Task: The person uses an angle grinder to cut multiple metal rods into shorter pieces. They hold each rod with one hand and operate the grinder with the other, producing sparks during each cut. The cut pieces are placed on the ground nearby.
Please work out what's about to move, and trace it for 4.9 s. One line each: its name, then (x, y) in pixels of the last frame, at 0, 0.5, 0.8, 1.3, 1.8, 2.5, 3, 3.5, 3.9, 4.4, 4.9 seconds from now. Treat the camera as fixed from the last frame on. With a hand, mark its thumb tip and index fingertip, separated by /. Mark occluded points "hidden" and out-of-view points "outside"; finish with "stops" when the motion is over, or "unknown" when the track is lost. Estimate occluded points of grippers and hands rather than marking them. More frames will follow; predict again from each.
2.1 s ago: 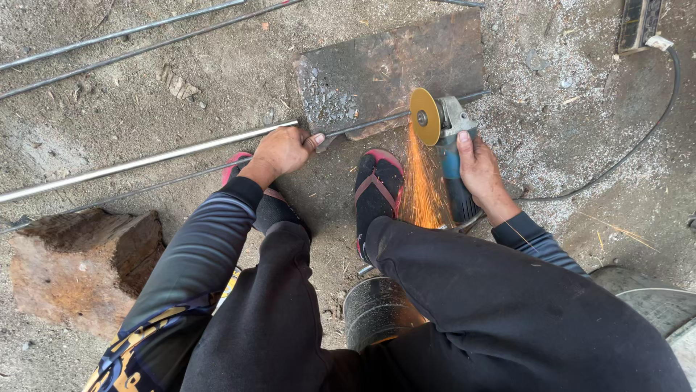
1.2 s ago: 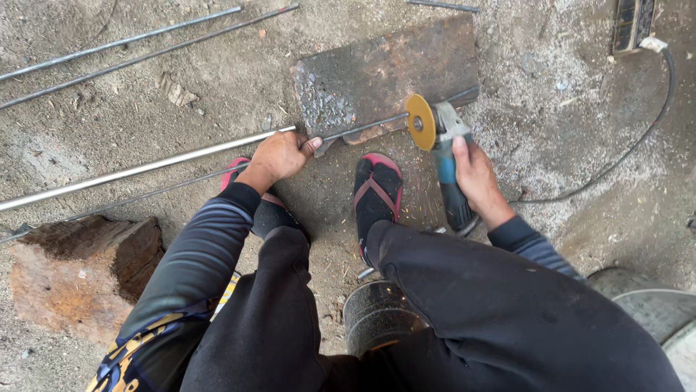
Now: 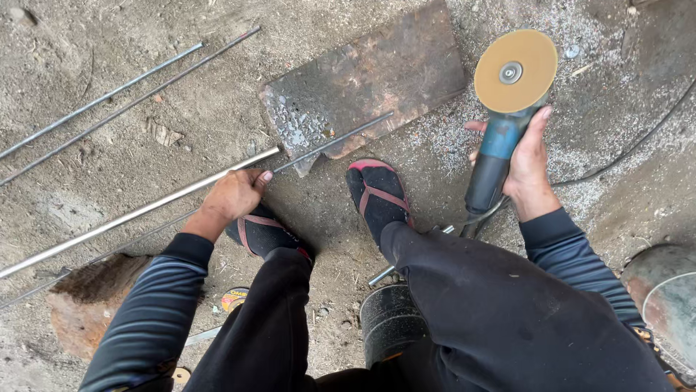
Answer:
blue angle grinder with yellow disc: (503, 125) (510, 136) (508, 138) (516, 141) (514, 142) (515, 144) (500, 148) (439, 167) (440, 168) (442, 159) (443, 153)
long thin dark metal rod: (281, 168) (269, 170) (287, 170) (310, 162) (314, 161) (310, 160) (314, 160) (318, 157) (322, 157) stops
left hand: (270, 173)/(265, 175) (253, 178)/(247, 195) (277, 174)/(274, 179) (303, 166)/(297, 184) (304, 166)/(296, 188) (302, 166)/(291, 189) (305, 164)/(295, 186) (307, 161)/(292, 179) (312, 161)/(287, 176) (317, 160)/(295, 173) (318, 159)/(295, 176)
right hand: (557, 107)/(496, 103) (564, 127)/(502, 119) (562, 128)/(498, 123) (571, 134)/(507, 130) (568, 133)/(506, 132) (568, 135)/(510, 131) (538, 134)/(496, 136) (449, 157)/(451, 150) (450, 156)/(450, 152) (455, 147)/(454, 140) (454, 139)/(452, 136)

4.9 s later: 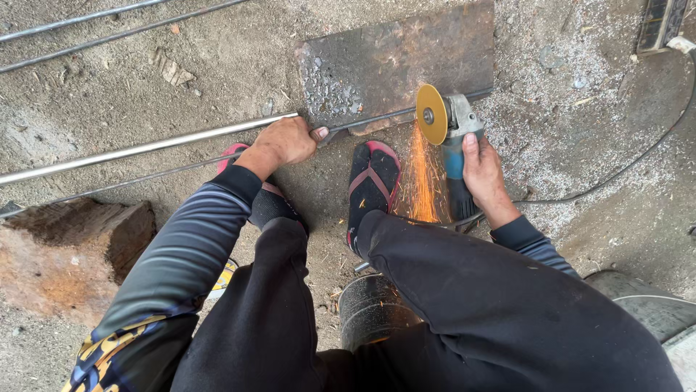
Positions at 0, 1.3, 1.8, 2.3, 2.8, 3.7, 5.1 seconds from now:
blue angle grinder with yellow disc: (452, 147) (443, 134) (445, 137) (446, 139) (446, 138) (461, 121) (536, 128)
long thin dark metal rod: (335, 128) (326, 119) (331, 121) (333, 121) (334, 121) (332, 120) (284, 125)
left hand: (327, 129)/(298, 143) (317, 124)/(301, 147) (321, 125)/(303, 148) (324, 123)/(306, 148) (324, 124)/(307, 149) (323, 122)/(306, 145) (270, 130)/(250, 145)
right hand: (468, 135)/(463, 132) (458, 121)/(455, 124) (456, 122)/(456, 126) (458, 122)/(458, 128) (457, 121)/(459, 125) (493, 105)/(457, 113) (588, 130)/(528, 115)

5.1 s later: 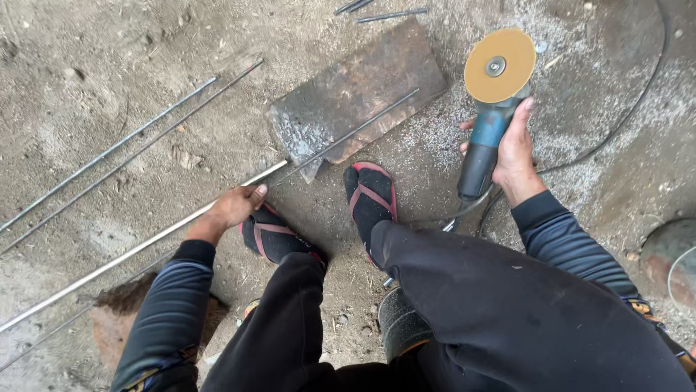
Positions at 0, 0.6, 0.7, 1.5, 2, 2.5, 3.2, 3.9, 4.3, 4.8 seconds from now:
blue angle grinder with yellow disc: (490, 114) (495, 119) (494, 119) (495, 123) (492, 124) (488, 123) (430, 158) (429, 158) (426, 154) (424, 149)
long thin dark metal rod: (276, 182) (302, 175) (302, 172) (313, 170) (313, 170) (314, 169) (317, 166) stops
left hand: (264, 190)/(254, 207) (294, 177)/(288, 181) (294, 176)/(289, 179) (307, 175)/(302, 192) (308, 175)/(303, 194) (309, 173)/(305, 193) stops
right hand: (536, 102)/(481, 105) (539, 106)/(486, 112) (539, 107)/(486, 112) (539, 110)/(488, 117) (534, 110)/(488, 114) (531, 109)/(483, 115) (433, 142)/(438, 140) (433, 145)/(441, 143) (430, 138)/(438, 141) (430, 133)/(436, 138)

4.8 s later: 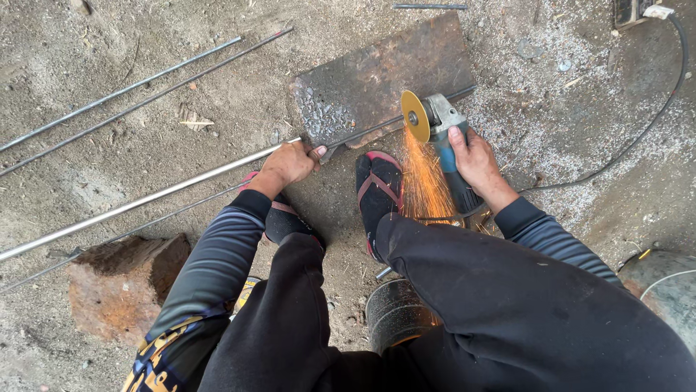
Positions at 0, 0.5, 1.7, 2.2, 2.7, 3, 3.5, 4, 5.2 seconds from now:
blue angle grinder with yellow disc: (443, 145) (442, 146) (442, 143) (441, 144) (442, 146) (458, 137) (473, 129) (542, 101) (525, 129)
long thin dark metal rod: (333, 146) (332, 146) (333, 143) (332, 144) (332, 143) (324, 143) (250, 176) (273, 175) (326, 155)
left hand: (325, 148)/(316, 168) (325, 149)/(315, 169) (325, 148)/(315, 169) (325, 148)/(315, 170) (324, 148)/(315, 169) (314, 145)/(301, 155) (234, 182)/(226, 198) (261, 180)/(248, 183) (320, 155)/(308, 179)
right hand: (453, 130)/(455, 136) (452, 130)/(455, 135) (451, 127)/(453, 135) (451, 128)/(453, 135) (450, 130)/(453, 131) (483, 121)/(460, 133) (512, 106)/(461, 110) (591, 92)/(544, 83) (571, 122)/(524, 116)

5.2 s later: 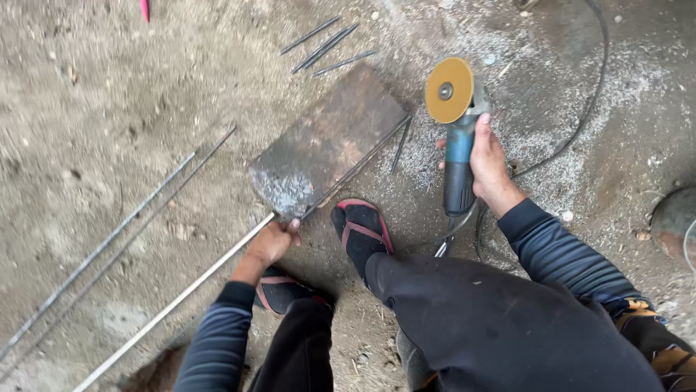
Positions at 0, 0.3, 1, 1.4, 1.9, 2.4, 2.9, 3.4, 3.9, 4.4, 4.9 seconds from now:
blue angle grinder with yellow disc: (458, 133) (462, 135) (446, 144) (412, 184) (409, 183) (405, 175) (403, 172) (407, 169) (406, 162) (397, 174) (400, 177)
long thin dark metal rod: (306, 216) (305, 212) (306, 214) (307, 208) (308, 208) (310, 208) (313, 209) (316, 206) (313, 204) (308, 210) (309, 210)
left hand: (299, 218)/(298, 242) (299, 216)/(299, 241) (300, 219)/(300, 244) (301, 215)/(298, 240) (302, 214)/(300, 241) (305, 213)/(301, 242) (306, 214)/(294, 233) (309, 211)/(299, 219) (306, 210)/(299, 222) (300, 216)/(288, 235) (300, 216)/(285, 231)
right hand: (490, 113)/(454, 120) (492, 115)/(458, 124) (465, 126)/(445, 134) (413, 172)/(419, 163) (409, 170)/(417, 162) (406, 163)/(416, 159) (402, 157)/(412, 160) (407, 151)/(418, 152) (407, 148)/(416, 157) (395, 158)/(405, 156) (398, 161)/(410, 162)

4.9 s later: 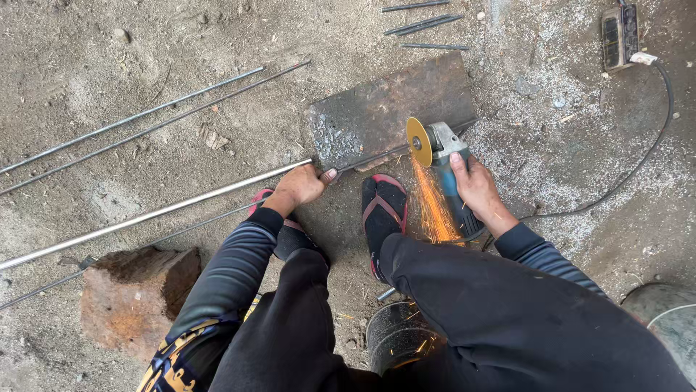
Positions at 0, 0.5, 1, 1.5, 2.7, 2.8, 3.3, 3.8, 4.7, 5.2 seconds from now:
blue angle grinder with yellow disc: (446, 172) (446, 171) (463, 141) (459, 119) (527, 139) (534, 134) (528, 151) (520, 150) (523, 160) (530, 157)
long thin dark metal rod: (344, 169) (344, 165) (341, 165) (332, 165) (267, 142) (291, 164) (312, 170) (309, 161) (327, 164) (308, 157)
left hand: (335, 170)/(311, 179) (335, 170)/(312, 182) (331, 170)/(313, 180) (322, 168)/(311, 180) (255, 145)/(235, 167) (281, 168)/(262, 183) (304, 170)/(276, 192) (300, 161)/(284, 165) (323, 165)/(299, 186) (302, 159)/(287, 181)
right hand: (455, 156)/(458, 163) (453, 157)/(462, 164) (494, 121)/(456, 132) (488, 90)/(454, 104) (552, 129)/(519, 132) (578, 135)/(532, 133) (577, 142)/(526, 143) (567, 139)/(517, 140) (569, 153)/(521, 150) (573, 154)/(524, 153)

